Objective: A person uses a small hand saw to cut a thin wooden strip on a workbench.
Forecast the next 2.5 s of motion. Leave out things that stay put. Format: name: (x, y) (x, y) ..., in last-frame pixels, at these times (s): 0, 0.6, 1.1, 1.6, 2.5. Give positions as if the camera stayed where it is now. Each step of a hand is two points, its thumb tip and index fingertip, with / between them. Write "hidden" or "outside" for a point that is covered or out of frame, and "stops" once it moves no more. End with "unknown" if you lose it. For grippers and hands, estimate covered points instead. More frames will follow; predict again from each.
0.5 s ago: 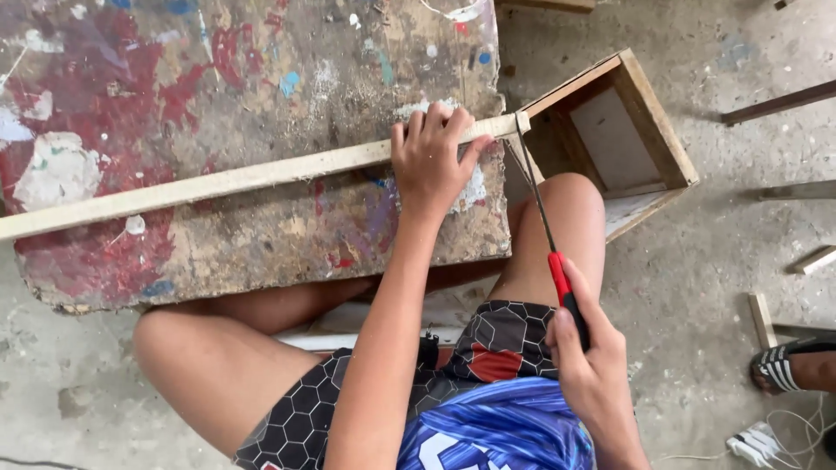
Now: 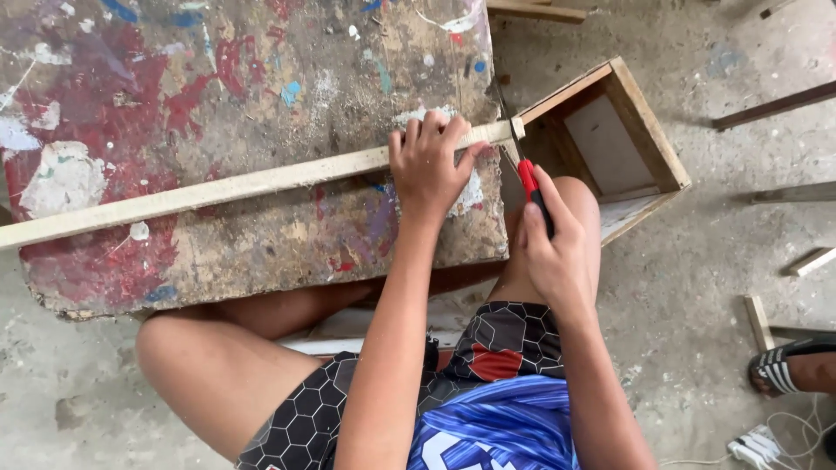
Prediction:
small hand saw with red and black handle: (521, 159) (539, 214) (541, 215) (540, 222) (535, 209)
right hand: (532, 208)/(531, 168) (550, 271)/(552, 228) (551, 272)/(552, 226) (552, 278)/(552, 232) (549, 263)/(550, 223)

